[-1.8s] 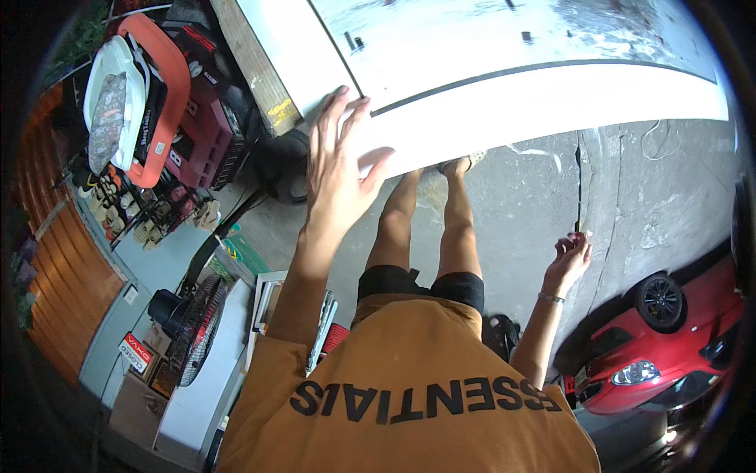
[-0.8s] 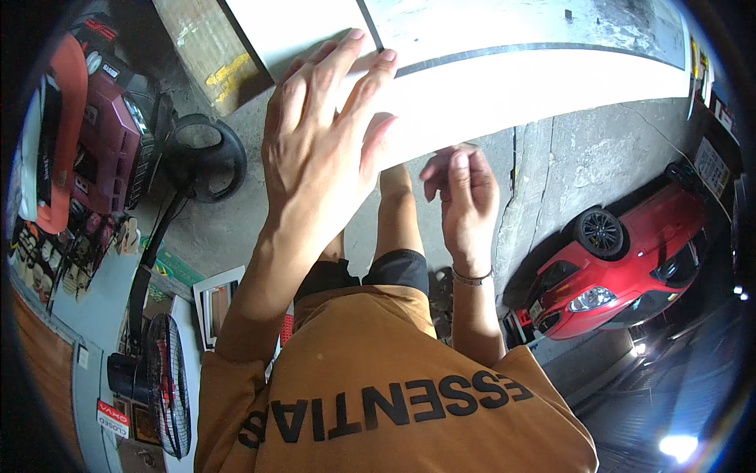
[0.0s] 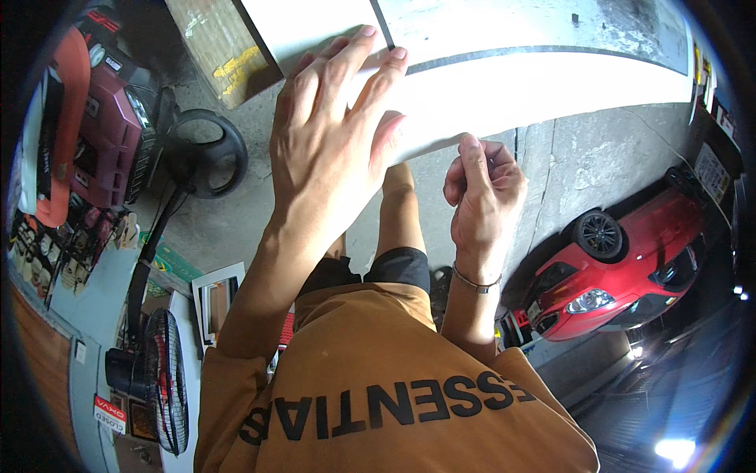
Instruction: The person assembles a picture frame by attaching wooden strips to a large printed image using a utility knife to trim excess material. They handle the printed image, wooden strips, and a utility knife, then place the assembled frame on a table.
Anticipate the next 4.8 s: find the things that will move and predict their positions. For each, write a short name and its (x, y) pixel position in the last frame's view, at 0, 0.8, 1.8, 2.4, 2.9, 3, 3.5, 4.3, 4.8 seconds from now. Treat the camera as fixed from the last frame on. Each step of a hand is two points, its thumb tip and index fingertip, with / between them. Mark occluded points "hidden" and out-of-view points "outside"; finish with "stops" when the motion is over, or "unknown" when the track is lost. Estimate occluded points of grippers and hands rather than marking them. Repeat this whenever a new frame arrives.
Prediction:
strip of clear tape: hidden hidden (467, 129) (546, 146) (582, 157) (573, 140) (493, 118) (538, 123) (580, 133)
left hand: (394, 119)/(403, 59) (388, 119)/(396, 57) (385, 120)/(389, 58) (375, 114)/(378, 54) (364, 111)/(359, 53) (359, 108)/(358, 53) (392, 95)/(362, 43) (390, 90)/(354, 44) (381, 91)/(351, 51)
right hand: (472, 136)/(464, 154) (471, 133)/(459, 151) (485, 129)/(473, 145) (574, 171)/(571, 173) (610, 174)/(601, 178) (599, 159)/(589, 162) (512, 122)/(509, 97) (554, 134)/(542, 148) (605, 151)/(593, 165)

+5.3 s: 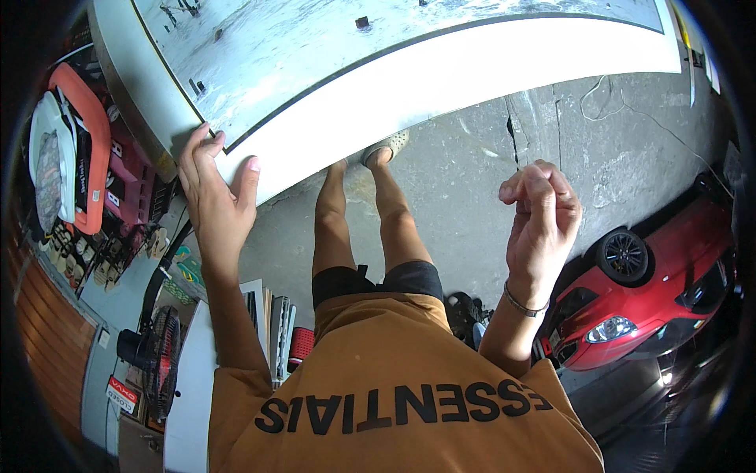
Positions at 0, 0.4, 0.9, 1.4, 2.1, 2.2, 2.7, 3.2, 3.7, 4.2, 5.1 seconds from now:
strip of clear tape: (496, 157) (548, 156) (578, 142) (538, 182) (503, 145) (512, 148) (566, 155) (610, 152) (668, 157) (692, 168) (597, 102)
left hand: (251, 161)/(221, 142) (249, 161)/(220, 142) (367, 169)/(354, 146) (504, 124)/(518, 134) (434, 114)/(458, 119) (429, 115)/(455, 121) (429, 117)/(455, 126) (426, 119)/(452, 128) (417, 120)/(447, 126) (408, 120)/(439, 122) (548, 85)/(545, 88)
right hand: (537, 171)/(518, 187) (600, 186)/(583, 200) (634, 181)/(620, 178) (574, 138)/(569, 119) (505, 118)/(501, 144) (516, 115)/(510, 142) (573, 121)/(568, 145) (628, 130)/(621, 149) (686, 149)/(680, 163) (714, 171)/(708, 180) (613, 107)/(586, 101)

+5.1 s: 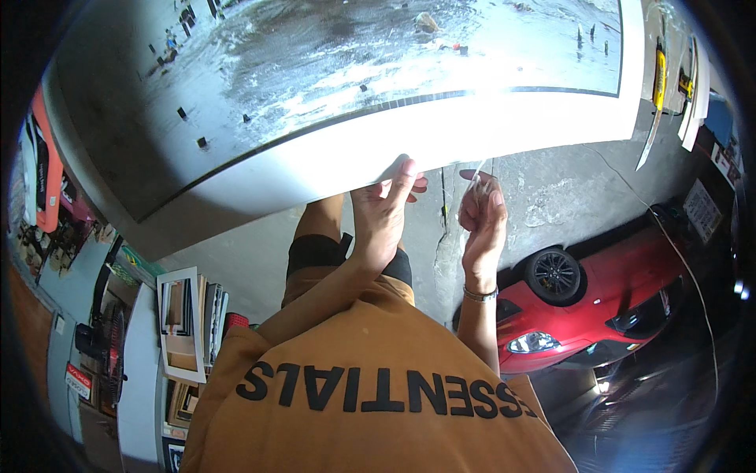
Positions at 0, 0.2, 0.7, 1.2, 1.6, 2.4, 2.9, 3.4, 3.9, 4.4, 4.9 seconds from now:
strip of clear tape: (477, 177) (472, 171) (467, 174) (458, 176) (459, 175) (452, 183) (454, 177) stops
left hand: (409, 165)/(413, 163) (417, 177)/(418, 163) (394, 166)/(406, 165) (386, 167)/(401, 161) (359, 167)/(394, 162) (383, 172)/(401, 171) (387, 175)/(400, 173) (382, 172)/(398, 176) stops
right hand: (493, 188)/(468, 173) (453, 172)/(442, 181) (440, 162)/(429, 166) (426, 164)/(421, 183) (431, 163)/(420, 176) (436, 185)/(435, 178) (432, 168)/(433, 163) (434, 168)/(432, 165) (433, 164)/(428, 163) (431, 169)/(425, 171) (430, 170)/(424, 173)

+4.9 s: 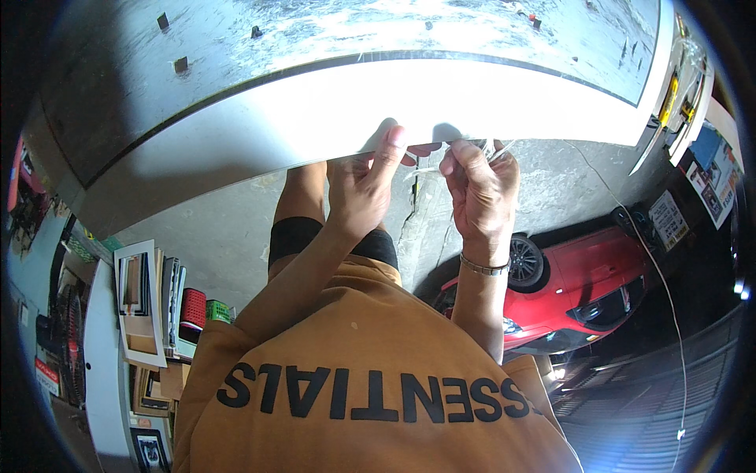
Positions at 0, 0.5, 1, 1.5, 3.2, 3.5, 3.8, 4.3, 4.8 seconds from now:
strip of clear tape: (490, 151) (490, 151) (491, 151) (491, 154) (491, 172) (496, 180) (523, 188) (523, 201) (520, 195)
left hand: (400, 133)/(413, 137) (387, 132)/(410, 137) (398, 133)/(414, 137) (392, 131)/(415, 135) (387, 140)/(414, 141) (382, 140)/(411, 145) (377, 143)/(409, 139) (484, 163)/(497, 164) (506, 159)/(505, 156)
right hand: (460, 141)/(452, 143) (460, 138)/(451, 141) (461, 143)/(452, 141) (469, 139)/(454, 146) (466, 148)/(458, 161) (476, 157)/(470, 166) (511, 169)/(506, 171) (540, 189)/(535, 186) (555, 178)/(544, 159)

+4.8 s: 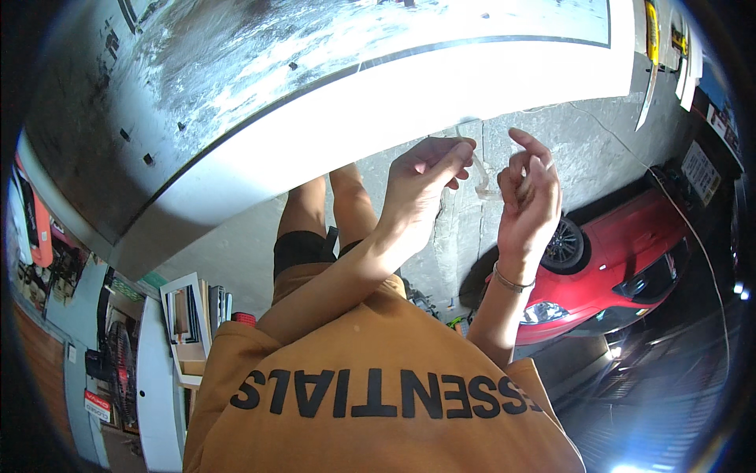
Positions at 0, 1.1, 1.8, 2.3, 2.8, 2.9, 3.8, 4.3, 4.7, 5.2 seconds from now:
strip of clear tape: (487, 183) (512, 196) (568, 192) (606, 190) (647, 176) (655, 177) (660, 158) (602, 137) (593, 137) (604, 120)
left hand: (462, 149)/(468, 145) (376, 139)/(402, 141) (359, 140)/(362, 131) (340, 154)/(337, 141) (327, 154)/(322, 136) (325, 155)/(323, 140) (350, 172)/(352, 132) (542, 97)/(549, 105) stops
right hand: (519, 156)/(508, 138) (530, 151)/(526, 168) (592, 158)/(591, 174) (636, 162)/(635, 179) (674, 165)/(672, 176) (681, 167)/(679, 177) (689, 163)/(682, 160) (591, 118)/(593, 122) (586, 124)/(587, 128) (615, 117)/(605, 126)

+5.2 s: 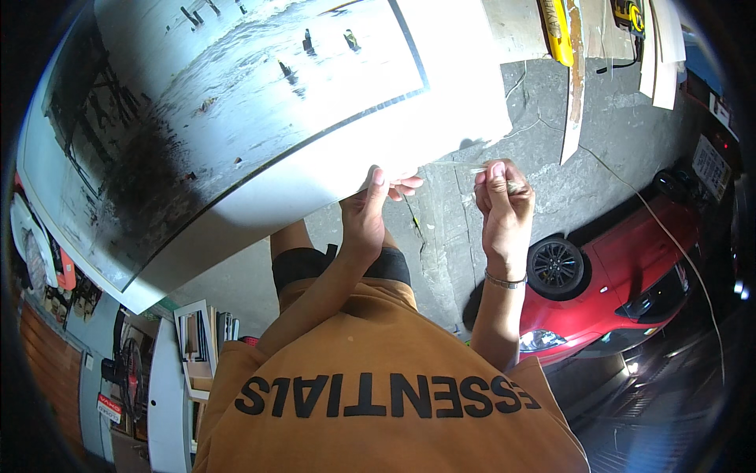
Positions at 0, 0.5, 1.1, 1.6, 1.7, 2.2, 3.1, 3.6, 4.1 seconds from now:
strip of clear tape: (480, 173) (560, 163) (594, 193) (469, 257) (421, 232) (421, 274) (344, 204) (349, 205) (352, 205)
left hand: (374, 172)/(407, 170) (372, 172)/(404, 169) (368, 172)/(401, 166) (423, 232)/(433, 178) (432, 246)/(440, 180) (425, 297)/(422, 291) (343, 191)/(368, 190) stops
right hand: (498, 164)/(482, 180) (583, 164)/(568, 171) (610, 198)/(599, 204) (468, 265)/(468, 254) (431, 284)/(431, 270) (416, 305)/(416, 284) (443, 154)/(443, 163) stops

